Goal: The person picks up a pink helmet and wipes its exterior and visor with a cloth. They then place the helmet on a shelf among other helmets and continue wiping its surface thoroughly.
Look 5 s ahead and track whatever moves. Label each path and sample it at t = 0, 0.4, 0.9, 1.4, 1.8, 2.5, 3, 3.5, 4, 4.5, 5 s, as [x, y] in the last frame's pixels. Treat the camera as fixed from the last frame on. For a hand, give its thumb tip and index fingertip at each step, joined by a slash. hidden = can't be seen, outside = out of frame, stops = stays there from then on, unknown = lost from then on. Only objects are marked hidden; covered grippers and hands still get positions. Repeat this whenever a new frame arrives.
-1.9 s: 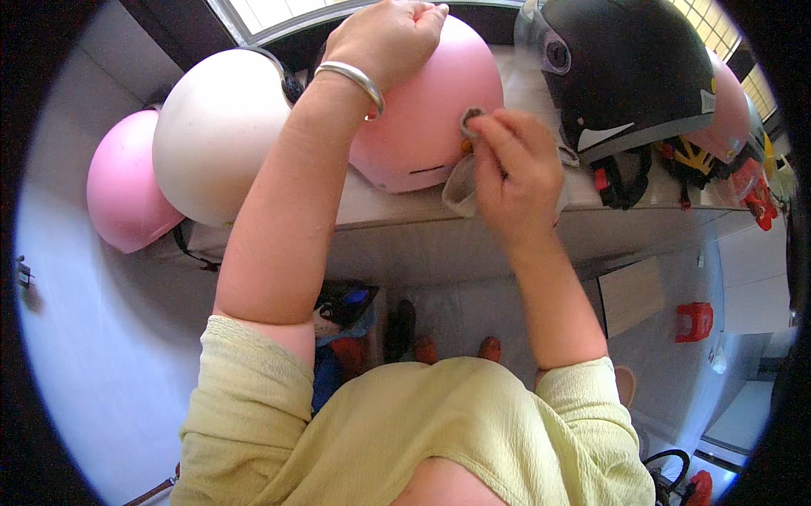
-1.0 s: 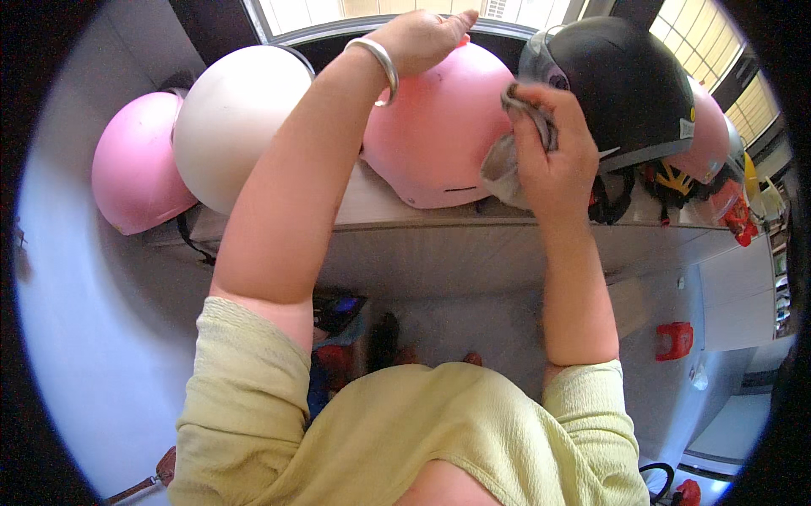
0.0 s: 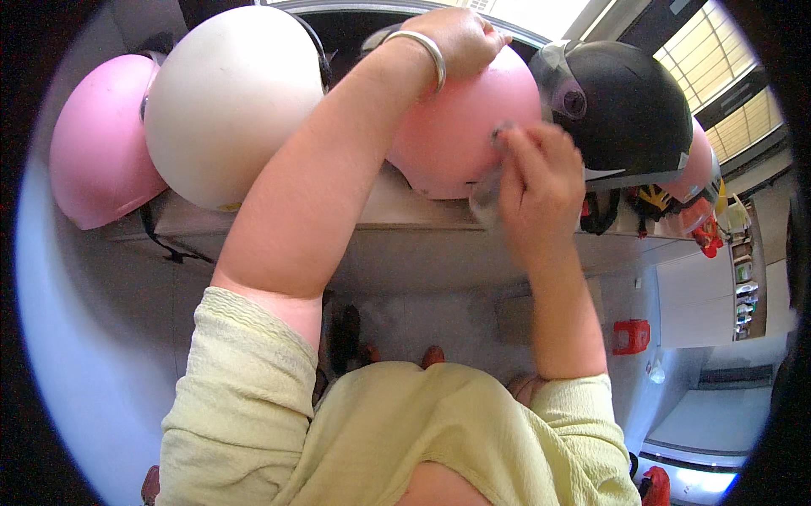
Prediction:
grey cleaning cloth: [489, 190] [500, 166] [507, 179] [528, 156] [493, 185] [564, 213] [560, 215] [525, 122] [514, 145] [507, 169] [515, 146]
pink helmet with tinted visor: [461, 124] [458, 118] [455, 124] [453, 120] [444, 111] [436, 108] [440, 105] [438, 106] [458, 112] [471, 116] [465, 114]
left hand: [506, 35]/[487, 46] [507, 34]/[489, 45] [497, 41]/[481, 42] [501, 36]/[485, 40] [476, 27]/[464, 30] [463, 22]/[455, 28] [467, 21]/[455, 27] [479, 12]/[461, 28] [514, 32]/[497, 38] [506, 31]/[493, 32] [503, 32]/[495, 31]
right hand: [509, 145]/[507, 126] [512, 126]/[516, 110] [533, 118]/[529, 107] [539, 95]/[537, 87] [519, 148]/[522, 136] [497, 182]/[501, 171] [497, 176]/[503, 168] [537, 68]/[544, 60] [523, 97]/[523, 76] [513, 110]/[506, 91] [517, 85]/[507, 69]

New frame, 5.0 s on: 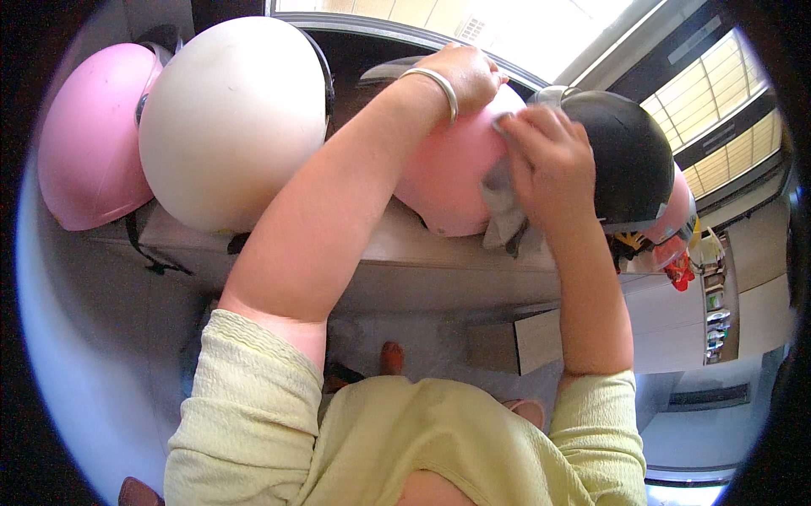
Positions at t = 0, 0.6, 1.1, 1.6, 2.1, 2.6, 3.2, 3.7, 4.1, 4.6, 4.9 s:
grey cleaning cloth: [503, 200] [507, 203] [513, 194] [505, 219] [511, 193] [506, 218] [502, 213] [482, 215] [447, 245] [466, 246] [452, 241]
pink helmet with tinted visor: [456, 158] [461, 162] [462, 161] [469, 160] [461, 160] [469, 157] [468, 155] [467, 155] [471, 149] [475, 154] [477, 153]
right hand: [511, 142]/[505, 126] [518, 148]/[511, 130] [520, 125]/[512, 111] [509, 159]/[502, 143] [519, 127]/[514, 112] [523, 159]/[520, 144] [523, 164]/[518, 151] [495, 183]/[499, 161] [468, 231]/[463, 213] [481, 232]/[477, 212] [476, 223]/[468, 203]

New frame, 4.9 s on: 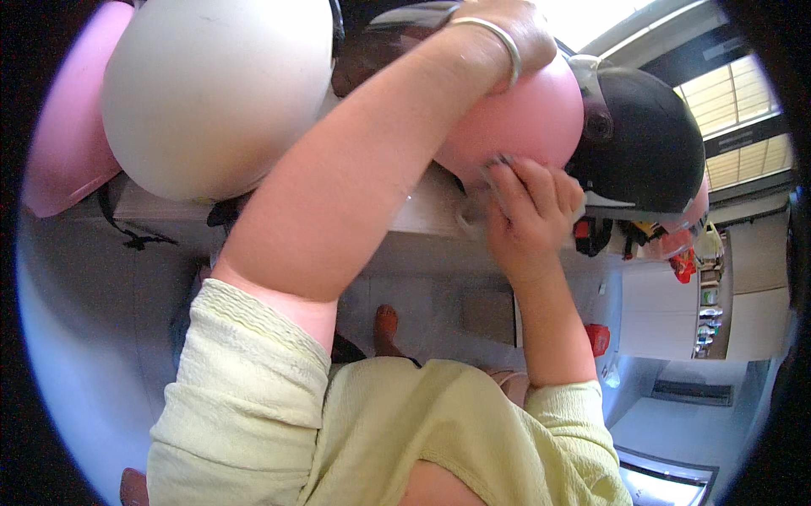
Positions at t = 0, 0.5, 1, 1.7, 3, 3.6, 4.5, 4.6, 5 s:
grey cleaning cloth: [475, 209] [477, 207] [496, 227] [491, 218] [506, 219] [498, 212] [484, 222] [493, 223] [521, 328]
pink helmet with tinted visor: [507, 111] [515, 116] [514, 120] [518, 118] [516, 123] [510, 116] [506, 113] [499, 113] [570, 138]
left hand: [535, 36]/[522, 39] [538, 34]/[524, 34] [536, 34]/[521, 33] [539, 35]/[524, 35] [543, 41]/[530, 40] [537, 35]/[521, 36] [545, 31]/[521, 32] [541, 31]/[520, 32] [509, 396]/[556, 280]
right hand: [503, 191]/[498, 167] [500, 189]/[500, 163] [509, 205]/[510, 180] [502, 196]/[502, 174] [527, 191]/[532, 172] [525, 182]/[530, 167] [504, 205]/[505, 191] [512, 203]/[516, 189] [529, 315]/[545, 300]

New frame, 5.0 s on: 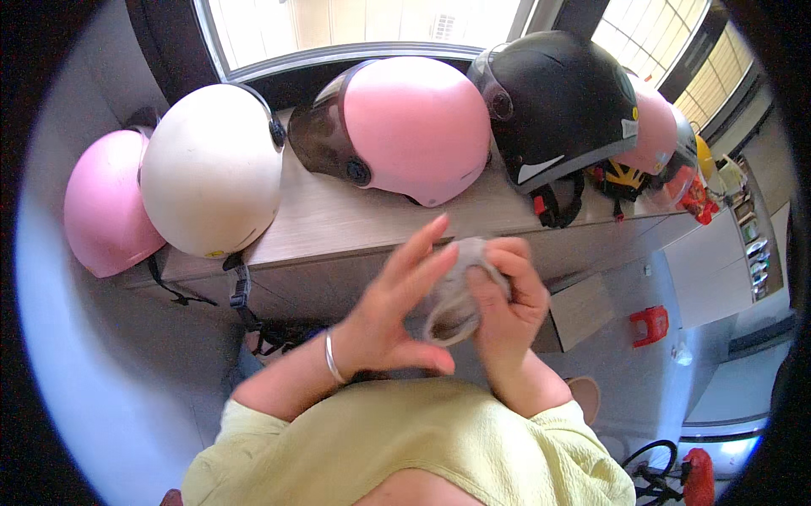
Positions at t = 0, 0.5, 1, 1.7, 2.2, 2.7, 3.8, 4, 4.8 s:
grey cleaning cloth: [459, 288] [334, 156] [381, 102] [369, 141] [363, 125] [290, 181] [359, 189] [351, 183] [347, 182]
left hand: [455, 348]/[449, 232] [338, 167]/[317, 117] [388, 132]/[382, 95] [386, 114]/[382, 94] [367, 126]/[359, 99] [218, 139]/[240, 127] [390, 104]/[384, 96] [379, 96]/[377, 89] [379, 94]/[369, 92]
right hand: [463, 276]/[472, 259] [446, 63]/[436, 50] [416, 70]/[411, 65] [420, 72]/[418, 64] [423, 67]/[419, 63] [422, 66]/[416, 59] [420, 72]/[414, 69] stops

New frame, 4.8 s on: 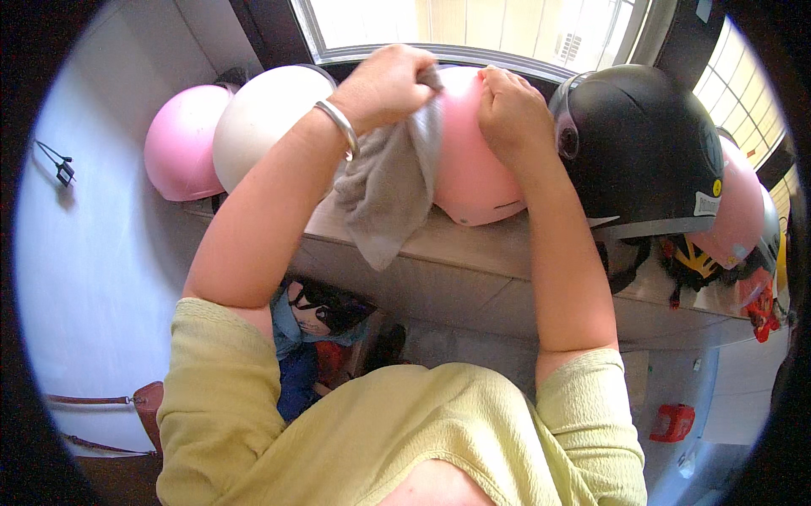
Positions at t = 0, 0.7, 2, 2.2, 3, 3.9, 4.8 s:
grey cleaning cloth: [392, 180] [401, 182] [408, 193] [429, 189] [427, 193] [418, 189] [438, 188]
left hand: [441, 99]/[433, 95] [432, 99]/[429, 91] [422, 136]/[418, 134] [438, 135]/[435, 133] [434, 148]/[425, 154] [420, 144]/[416, 142] [451, 134]/[446, 128]

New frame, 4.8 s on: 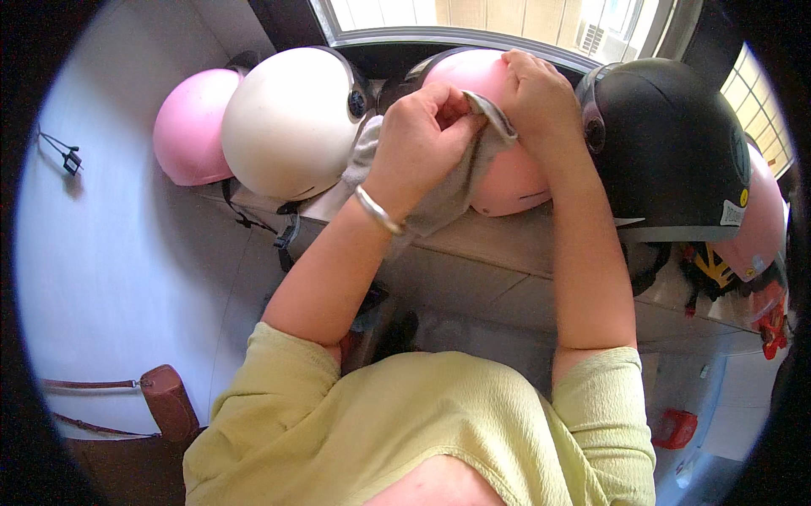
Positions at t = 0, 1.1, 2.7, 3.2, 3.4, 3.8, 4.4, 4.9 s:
grey cleaning cloth: [454, 177] [392, 175] [390, 183] [394, 181] [397, 178] [391, 178] [362, 186] [385, 182]
pink helmet with tinted visor: [482, 129] [469, 117] [470, 124] [474, 124] [474, 118] [471, 117] [474, 131] [473, 131]
left hand: [468, 120]/[463, 114] [485, 163]/[474, 163] [477, 176]/[468, 180] [483, 169]/[470, 173] [491, 159]/[477, 163] [484, 163]/[474, 164] [434, 179]/[429, 180] [434, 160]/[437, 153]

